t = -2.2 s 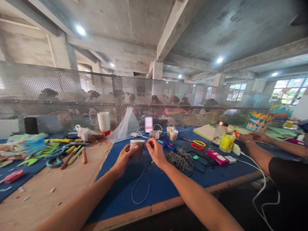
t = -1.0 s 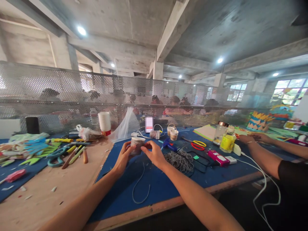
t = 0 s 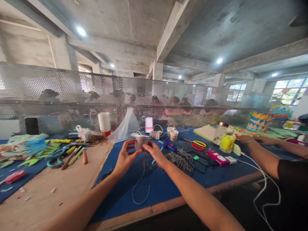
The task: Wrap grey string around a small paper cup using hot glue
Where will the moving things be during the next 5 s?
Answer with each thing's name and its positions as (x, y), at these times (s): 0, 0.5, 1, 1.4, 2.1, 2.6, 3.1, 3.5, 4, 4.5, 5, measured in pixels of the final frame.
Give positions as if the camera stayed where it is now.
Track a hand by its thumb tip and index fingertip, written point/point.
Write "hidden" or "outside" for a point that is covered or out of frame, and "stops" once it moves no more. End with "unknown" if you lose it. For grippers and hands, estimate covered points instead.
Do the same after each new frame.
small string-wrapped paper cup: (142, 144) (142, 143) (136, 142) (133, 144) (134, 145) (135, 146) (136, 146) (133, 146) (135, 148) stops
blue hot glue gun: (168, 145) (168, 145) (168, 145) (168, 145) (168, 145) (168, 143) (167, 143) (169, 135) (158, 139) (155, 145) (155, 146)
left hand: (142, 149)/(136, 142) (142, 149)/(137, 141) (137, 145)/(138, 141) (138, 145)/(139, 145) (138, 146)/(139, 145) (139, 147)/(139, 147) (140, 147)/(140, 146) (139, 146)/(137, 144) (138, 147)/(138, 145) stops
right hand: (143, 144)/(142, 144) (143, 145)/(144, 142) (139, 152)/(141, 142) (139, 153)/(138, 144) (166, 136)/(165, 136) (168, 145)/(170, 144) (171, 148)/(171, 144) (169, 138)/(170, 135) (155, 143)/(156, 145) (149, 150)/(153, 152) (149, 151)/(154, 153)

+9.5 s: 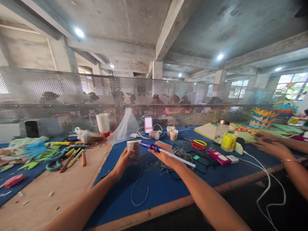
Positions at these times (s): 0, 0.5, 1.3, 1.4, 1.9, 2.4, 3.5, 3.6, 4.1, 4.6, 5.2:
blue hot glue gun: (152, 147) (152, 147) (152, 147) (153, 146) (153, 146) (153, 146) (166, 142) (167, 142) (167, 144) (170, 146) (170, 146)
right hand: (150, 150)/(155, 151) (150, 150)/(155, 151) (150, 149)/(155, 151) (151, 149)/(155, 151) (151, 149)/(155, 151) (151, 149)/(155, 151) (169, 147)/(171, 143) (170, 147)/(172, 143) (170, 149)/(173, 144) (133, 154)/(138, 148) (140, 152)/(141, 150)

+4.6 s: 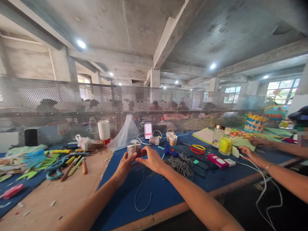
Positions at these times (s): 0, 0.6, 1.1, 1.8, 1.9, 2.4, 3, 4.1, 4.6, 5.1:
small string-wrapped paper cup: (134, 152) (137, 153) (137, 154) (138, 155) stops
left hand: (137, 153)/(137, 151) (141, 156)/(138, 151) (141, 155)/(138, 152) (141, 155)/(141, 151) (141, 154)/(141, 151) (140, 155)/(141, 151) (140, 155)/(142, 151) (141, 156)/(143, 152) stops
right hand: (136, 160)/(141, 154) (142, 158)/(143, 155) (145, 155)/(145, 154) (146, 150)/(147, 152) stops

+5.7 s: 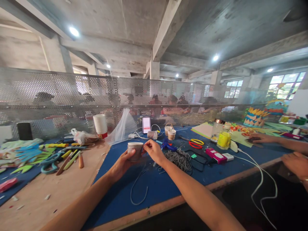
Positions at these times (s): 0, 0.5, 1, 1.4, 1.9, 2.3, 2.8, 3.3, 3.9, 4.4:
right hand: (143, 146)/(144, 147) (143, 146)/(144, 147) (142, 146)/(144, 147) (142, 146)/(144, 147) (142, 143)/(144, 146) (135, 154)/(138, 148) (135, 153)/(141, 146) (136, 153)/(140, 147) (140, 151)/(141, 150) (137, 153)/(136, 153)

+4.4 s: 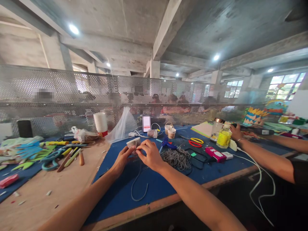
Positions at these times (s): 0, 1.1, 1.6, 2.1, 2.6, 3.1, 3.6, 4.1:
blue hot glue gun: (168, 144) (165, 143) (162, 134) (150, 142) (149, 144) (148, 145) stops
right hand: (137, 151)/(136, 151) (168, 146)/(169, 142) (160, 137)/(161, 136) (146, 146)/(148, 147) (146, 149)/(147, 150) (145, 151)/(149, 152) stops

